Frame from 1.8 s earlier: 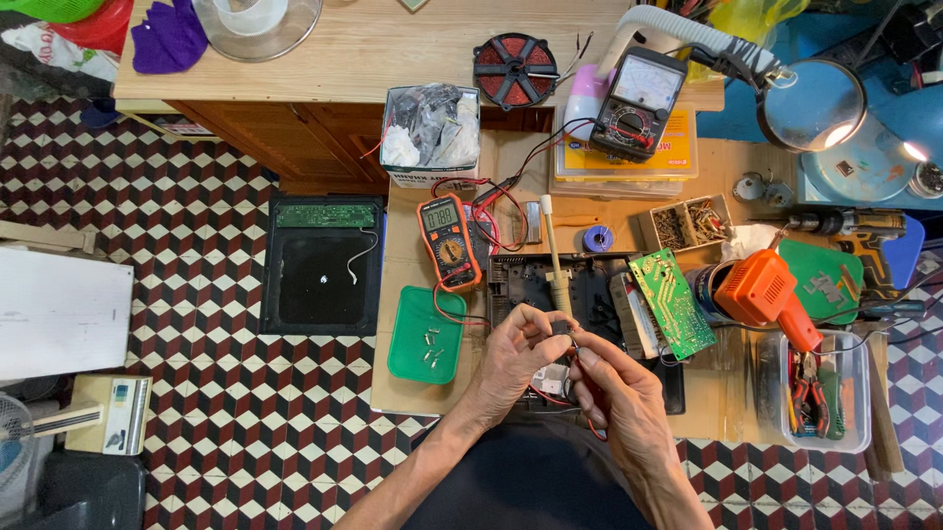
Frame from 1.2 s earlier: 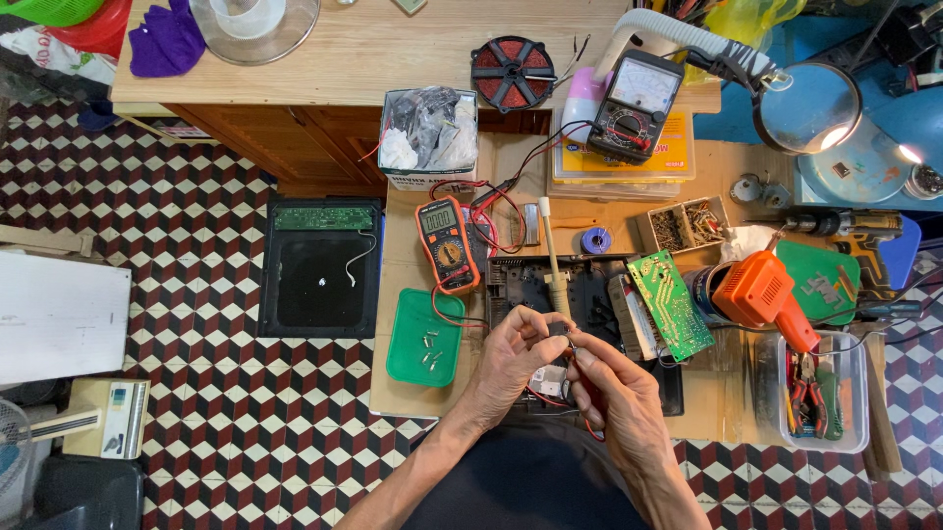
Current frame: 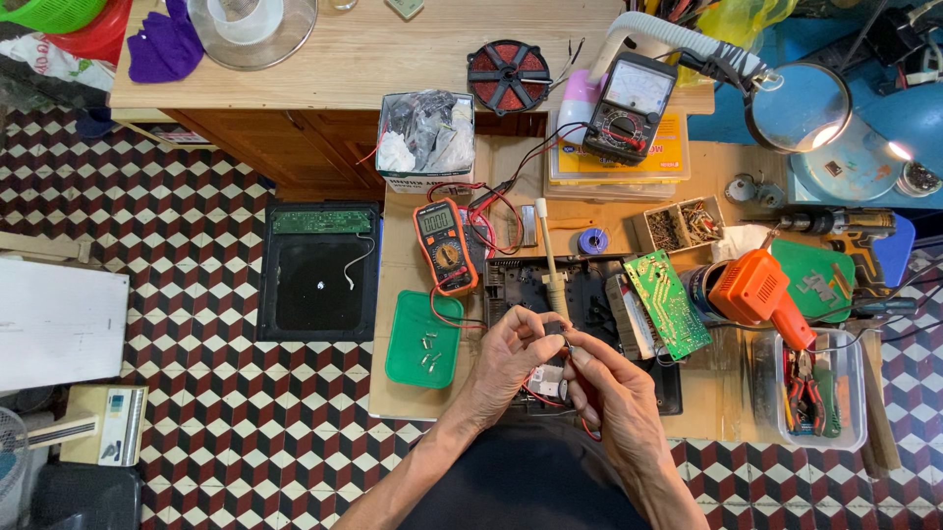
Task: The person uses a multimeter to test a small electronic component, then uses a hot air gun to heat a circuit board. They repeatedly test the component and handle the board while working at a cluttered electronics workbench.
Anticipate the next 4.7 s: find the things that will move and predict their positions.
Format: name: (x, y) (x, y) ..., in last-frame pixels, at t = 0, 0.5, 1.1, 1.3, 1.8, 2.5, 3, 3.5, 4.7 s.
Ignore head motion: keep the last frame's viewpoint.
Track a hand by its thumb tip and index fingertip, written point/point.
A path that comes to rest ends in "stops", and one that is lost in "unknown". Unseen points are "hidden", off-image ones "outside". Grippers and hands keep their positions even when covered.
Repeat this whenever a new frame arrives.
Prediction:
small black electronic component: (553, 328) (552, 329) (551, 329) (551, 329) (551, 329) (543, 329) (525, 328) hidden hidden
red multimeter probe: (581, 392) (581, 389) (582, 389) (582, 389) (583, 388) (571, 390) (538, 372) (568, 321) (554, 308)
black multimeter probe: (566, 370) (565, 370) (564, 370) (564, 370) (565, 369) (557, 371) (531, 366) (509, 295) hidden
left hand: (553, 341)/(541, 336) (552, 341)/(541, 337) (551, 341)/(540, 338) (551, 341)/(540, 338) (550, 342)/(539, 338) (543, 340)/(531, 338) (506, 320)/(501, 312) (504, 303)/(501, 283) (564, 266)/(561, 263)
right hand: (584, 354)/(567, 337) (584, 355)/(567, 337) (583, 356)/(567, 336) (582, 355)/(566, 337) (583, 355)/(566, 337) (573, 354)/(556, 336) (525, 375)/(524, 391) (568, 365)/(581, 345) (692, 448)/(694, 434)

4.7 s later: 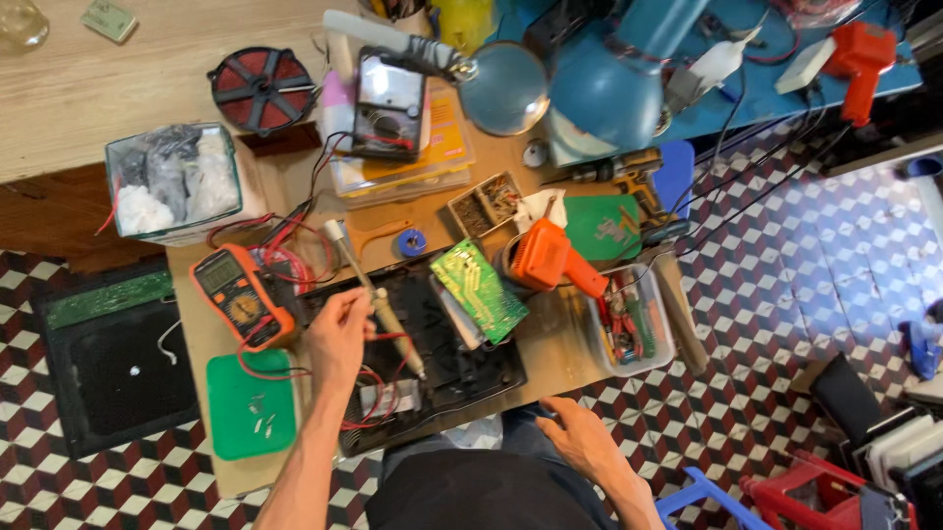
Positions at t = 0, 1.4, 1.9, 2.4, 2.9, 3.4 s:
right hand: (544, 416)/(548, 398) outside (798, 25)/(769, 47) (644, 250)/(636, 253) (735, 128)/(731, 126) outside

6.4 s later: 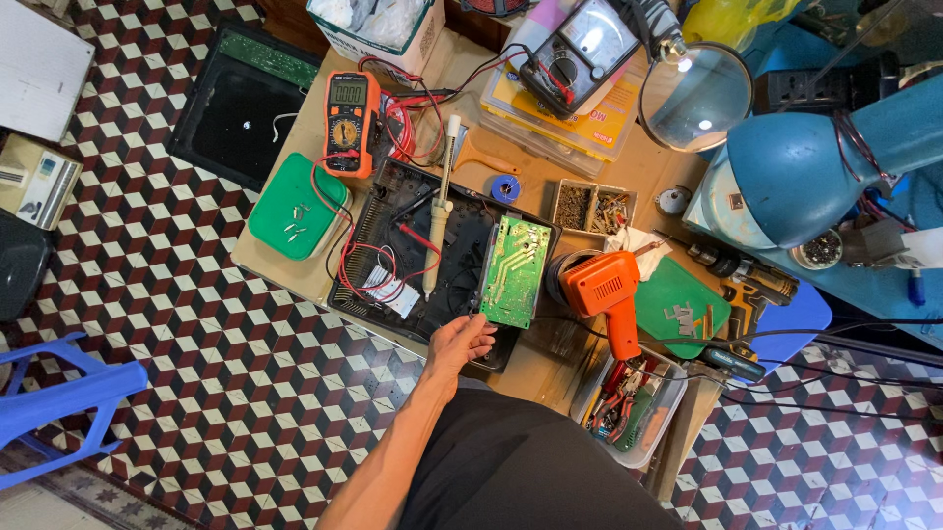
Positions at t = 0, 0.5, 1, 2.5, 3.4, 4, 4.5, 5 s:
left hand: (479, 316)/(486, 322) (483, 256)/(471, 251) (489, 263)/(483, 262) (637, 247)/(641, 221) (597, 210)/(595, 170) (548, 204)/(538, 171) unknown

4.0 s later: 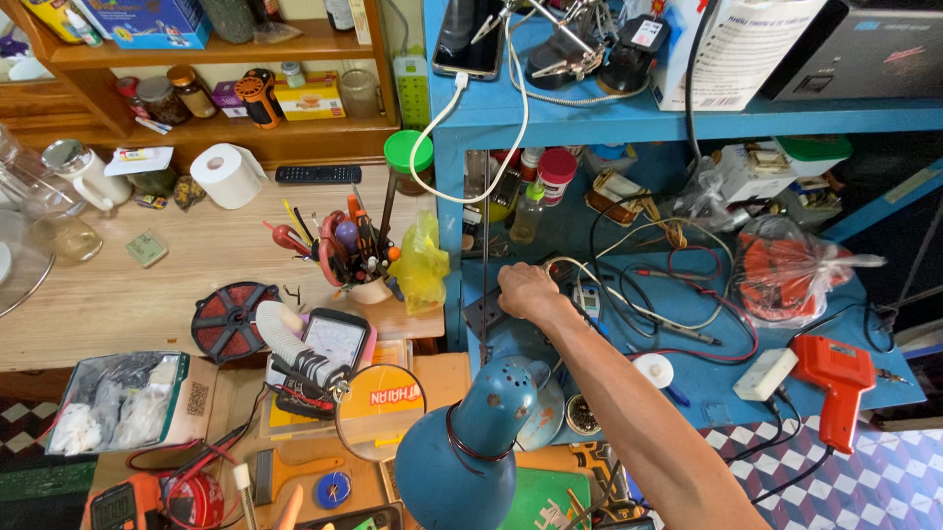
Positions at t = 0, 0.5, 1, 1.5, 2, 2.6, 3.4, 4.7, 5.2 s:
black power plug with cord: (514, 290) (521, 292) (524, 289) (519, 291) (520, 292) (520, 289) (543, 290) stops

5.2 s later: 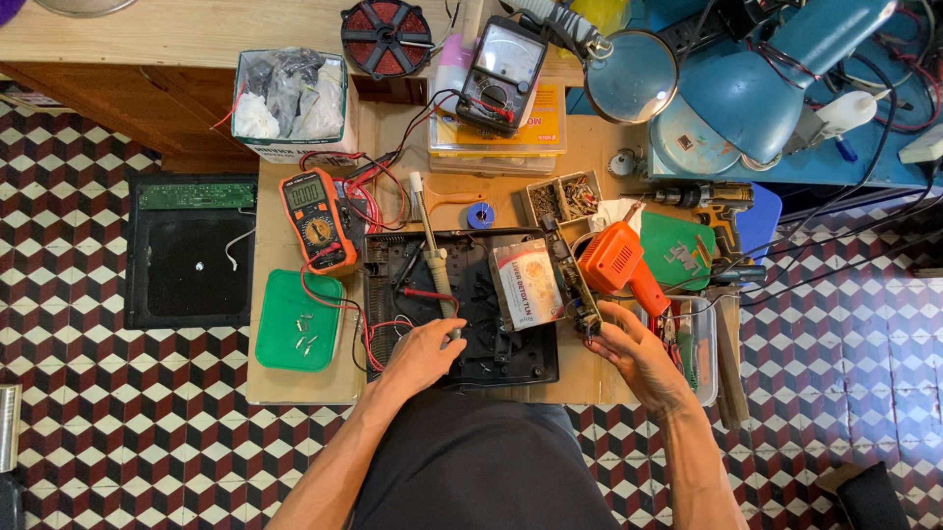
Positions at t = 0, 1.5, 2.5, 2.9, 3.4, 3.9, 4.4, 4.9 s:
green circuit board: (572, 275) (541, 277) (527, 286) (522, 286) (527, 287) (508, 295) stops
orange soldering gun: (613, 258) (613, 258) (613, 258) (618, 264) (787, 293) (840, 220) (814, 228) (777, 233)
left hand: (462, 342)/(461, 321) (510, 261)/(523, 255) (511, 256)/(520, 261) (506, 253)/(515, 256) (515, 247)/(527, 253) (502, 251)/(510, 253) (502, 249)/(509, 251) (506, 245)/(515, 249)
right hand: (601, 327)/(594, 305) (551, 345)/(595, 298) (634, 312)/(654, 293) (643, 293)/(656, 253) (743, 301)/(747, 293) (796, 210)/(788, 221) (775, 218)/(788, 212) (748, 232)/(767, 220)

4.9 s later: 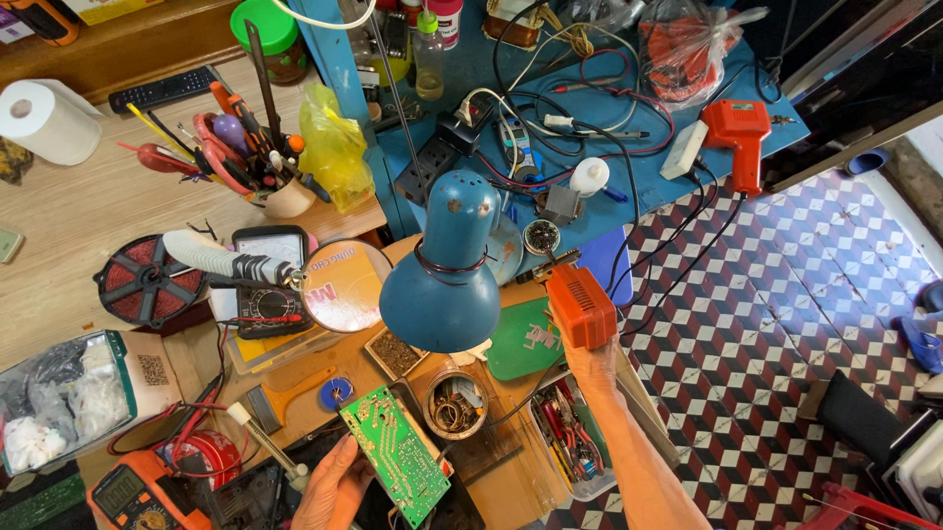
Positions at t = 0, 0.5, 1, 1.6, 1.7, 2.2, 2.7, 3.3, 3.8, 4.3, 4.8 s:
green circuit board: (395, 455) (398, 476) (379, 471) stops
orange soldering gun: (581, 306) (590, 320) (503, 467) (464, 465) (464, 466) (461, 464) (463, 465) (465, 469) (449, 493) (458, 484) (468, 475)
left hand: (348, 438)/(366, 428) (348, 462)/(370, 447) (328, 473)/(345, 450) (328, 468)/(352, 451) (329, 467)/(353, 451) (336, 465)/(351, 453) (337, 467)/(348, 458) (336, 468)/(349, 458) (331, 471)/(352, 447) stops
right hand: (558, 315)/(567, 298) (561, 326)/(585, 304) (456, 502)/(458, 487) (424, 507)/(427, 494) (422, 508)/(426, 490) (417, 505)/(423, 488) (421, 507)/(429, 480) (420, 507)/(427, 481) (414, 515)/(400, 491) (419, 514)/(415, 481) (420, 510)/(428, 469)

